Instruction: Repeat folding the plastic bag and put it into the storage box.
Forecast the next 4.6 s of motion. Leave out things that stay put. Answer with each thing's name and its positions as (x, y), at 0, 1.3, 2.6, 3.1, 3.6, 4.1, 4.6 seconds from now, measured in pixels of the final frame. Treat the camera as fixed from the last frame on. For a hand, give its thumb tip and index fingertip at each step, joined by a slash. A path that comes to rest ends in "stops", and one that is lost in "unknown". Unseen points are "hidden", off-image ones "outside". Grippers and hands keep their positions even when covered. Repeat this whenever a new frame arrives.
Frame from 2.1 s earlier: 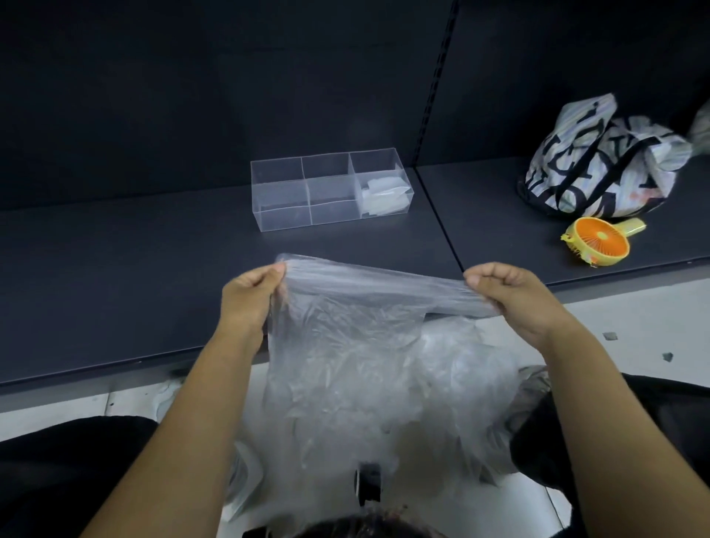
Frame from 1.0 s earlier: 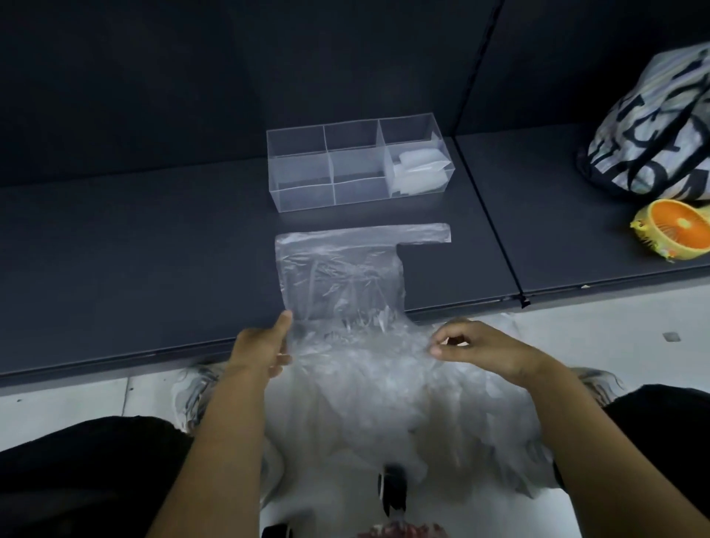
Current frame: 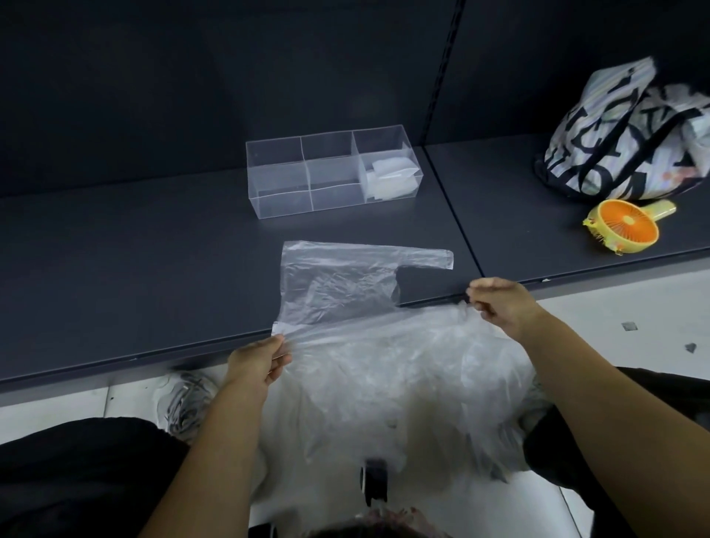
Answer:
clear plastic bag: (344, 292) (359, 296) (352, 266) (354, 262) (341, 270) (337, 260) (344, 257)
left hand: (283, 335)/(281, 336) (302, 344)/(305, 347) (327, 262)/(305, 234) (337, 354)/(337, 313) (298, 308)/(300, 313) (278, 246)/(275, 249) (328, 262)/(316, 234)
right hand: (466, 290)/(468, 288) (461, 325)/(470, 334) (342, 265)/(354, 238) (358, 313)/(365, 277) (386, 311)/(390, 309) (422, 236)/(426, 246) (425, 227)/(437, 244)

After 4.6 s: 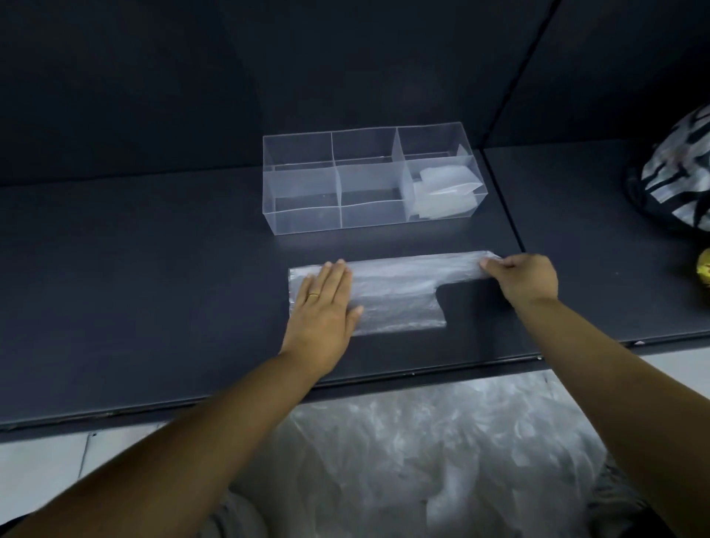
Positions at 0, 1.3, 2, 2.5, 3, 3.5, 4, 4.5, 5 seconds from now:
clear plastic bag: (377, 291) (381, 290) (393, 308) (398, 306) (407, 302) (402, 304) (415, 324) (409, 335) (388, 322)
left hand: (358, 301)/(345, 262) (392, 336)/(378, 287) (337, 317)/(337, 324) (350, 319)/(346, 295) (375, 352)/(357, 302) (381, 345)/(356, 311) (386, 361)/(372, 296) (480, 338)/(499, 319) (373, 296)/(385, 296)
right hand: (482, 259)/(495, 281) (436, 318)/(433, 325) (438, 305)/(439, 318) (431, 288)/(442, 309) (371, 336)/(369, 298) (492, 279)/(495, 261) (500, 342)/(500, 330) (521, 264)/(492, 280) (425, 332)/(423, 327)

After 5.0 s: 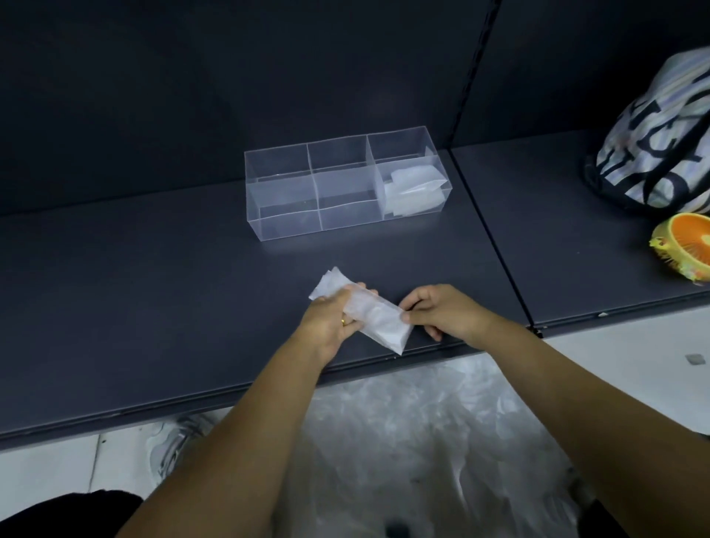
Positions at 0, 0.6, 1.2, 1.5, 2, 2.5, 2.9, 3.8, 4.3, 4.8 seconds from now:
clear plastic bag: (368, 312) (364, 307) (371, 305) (366, 306) (368, 304) (362, 304) (369, 297) (409, 186) stops
left hand: (353, 289)/(364, 288) (404, 367)/(387, 309) (363, 295)/(367, 304) (340, 289)/(340, 288) (374, 322)/(355, 276) (373, 319)/(333, 278) (378, 287)/(328, 260) (377, 226)/(364, 186) (358, 357)/(333, 326) (357, 367)/(331, 321)
right hand: (403, 318)/(401, 314) (403, 313)/(405, 316) (384, 313)/(386, 306) (382, 304)/(381, 306) (372, 309)/(391, 300) (372, 304)/(383, 307) (374, 292)/(374, 267) (425, 179)/(437, 166) (443, 338)/(450, 349) (399, 372)/(406, 373)

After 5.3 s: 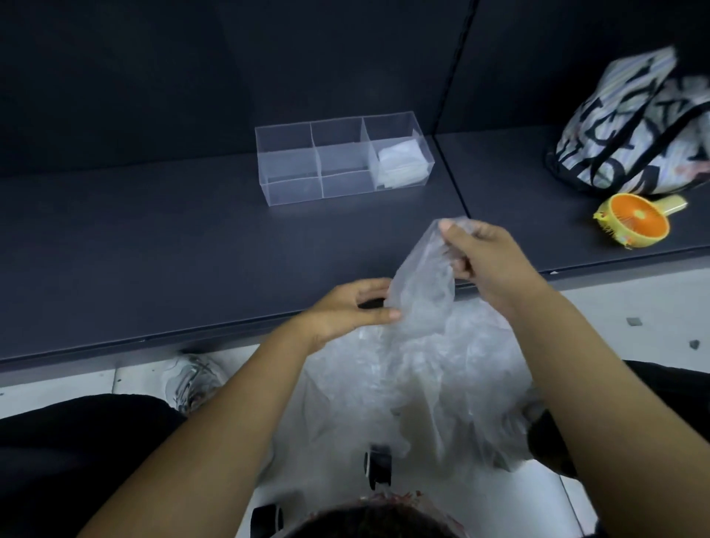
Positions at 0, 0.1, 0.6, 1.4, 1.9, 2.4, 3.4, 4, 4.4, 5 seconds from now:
clear plastic bag: (424, 283) (448, 270) (411, 269) (404, 285) (380, 291) (392, 294) (322, 275) (324, 268) (369, 248) (376, 242)
left hand: (401, 313)/(396, 285) (406, 304)/(408, 284) (381, 255)/(383, 254) (345, 248)/(340, 241) (328, 233)/(327, 240) (384, 234)/(386, 233) (269, 235)/(274, 260) (276, 210)/(275, 219) (272, 217)/(276, 231) (352, 283)/(353, 289)
right hand: (437, 221)/(446, 246) (465, 194)/(466, 217) (473, 267)/(470, 281) (468, 226)/(458, 227) (444, 241)/(451, 257) (404, 221)/(405, 237) (394, 263)/(401, 247) (429, 229)/(428, 224) (433, 185)/(436, 183) (445, 275)/(457, 282)

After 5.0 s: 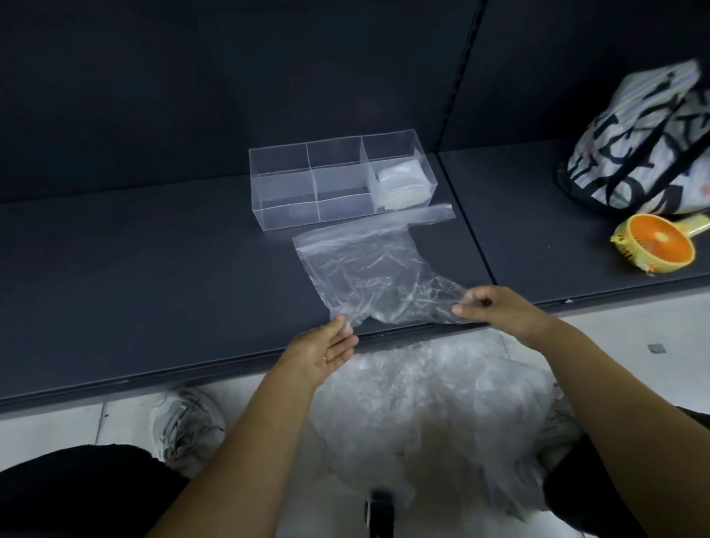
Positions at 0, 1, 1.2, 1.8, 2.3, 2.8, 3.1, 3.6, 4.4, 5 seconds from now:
clear plastic bag: (375, 273) (368, 297) (381, 287) (387, 291) (383, 292) (370, 286) (357, 284) (351, 276) (358, 270) (354, 272)
left hand: (349, 317)/(351, 323) (324, 295)/(319, 272) (343, 313)/(322, 273) (333, 273)/(317, 242) (342, 285)/(323, 252) (337, 341)/(347, 326) (306, 303)/(313, 306) (295, 265)/(287, 279) (325, 289)/(314, 253) (340, 297)/(323, 266)
right hand: (450, 308)/(463, 316) (398, 292)/(387, 267) (332, 314)/(340, 283) (330, 272)/(338, 244) (442, 249)/(460, 223) (404, 342)/(401, 333) (452, 295)/(458, 303) (438, 247)/(445, 255) (317, 278)/(320, 252) (404, 306)/(405, 296)

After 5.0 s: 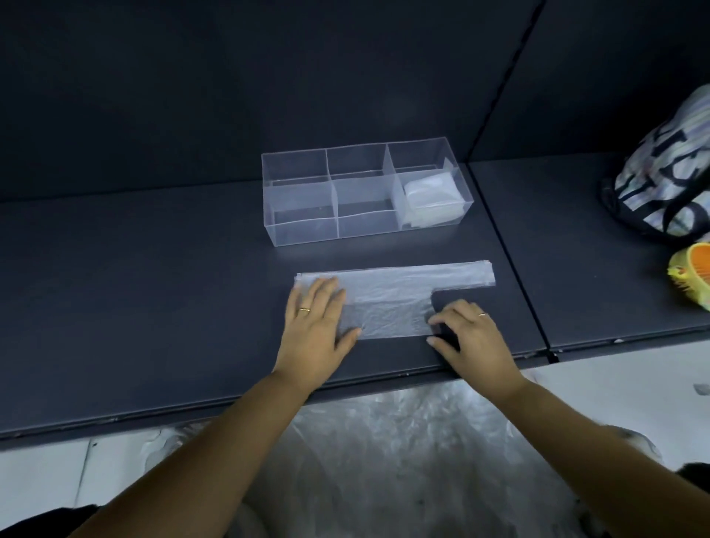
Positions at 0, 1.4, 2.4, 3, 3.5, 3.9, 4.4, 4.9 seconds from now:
clear plastic bag: (377, 298) (385, 298) (397, 299) (405, 310) (404, 328) (377, 311) (374, 326) (371, 327)
left hand: (361, 328)/(342, 291) (295, 295)/(297, 283) (375, 341)/(352, 297) (371, 338)/(353, 297) (454, 331)/(464, 319) (382, 294)/(398, 292) (312, 279)/(308, 265) (402, 368)/(414, 375)
right hand: (432, 340)/(434, 328) (426, 290)/(425, 302) (488, 282)/(490, 266) (493, 323)/(501, 322) (482, 288)/(479, 296) (408, 337)/(402, 326) (411, 344)/(414, 332) (410, 345)/(413, 332)

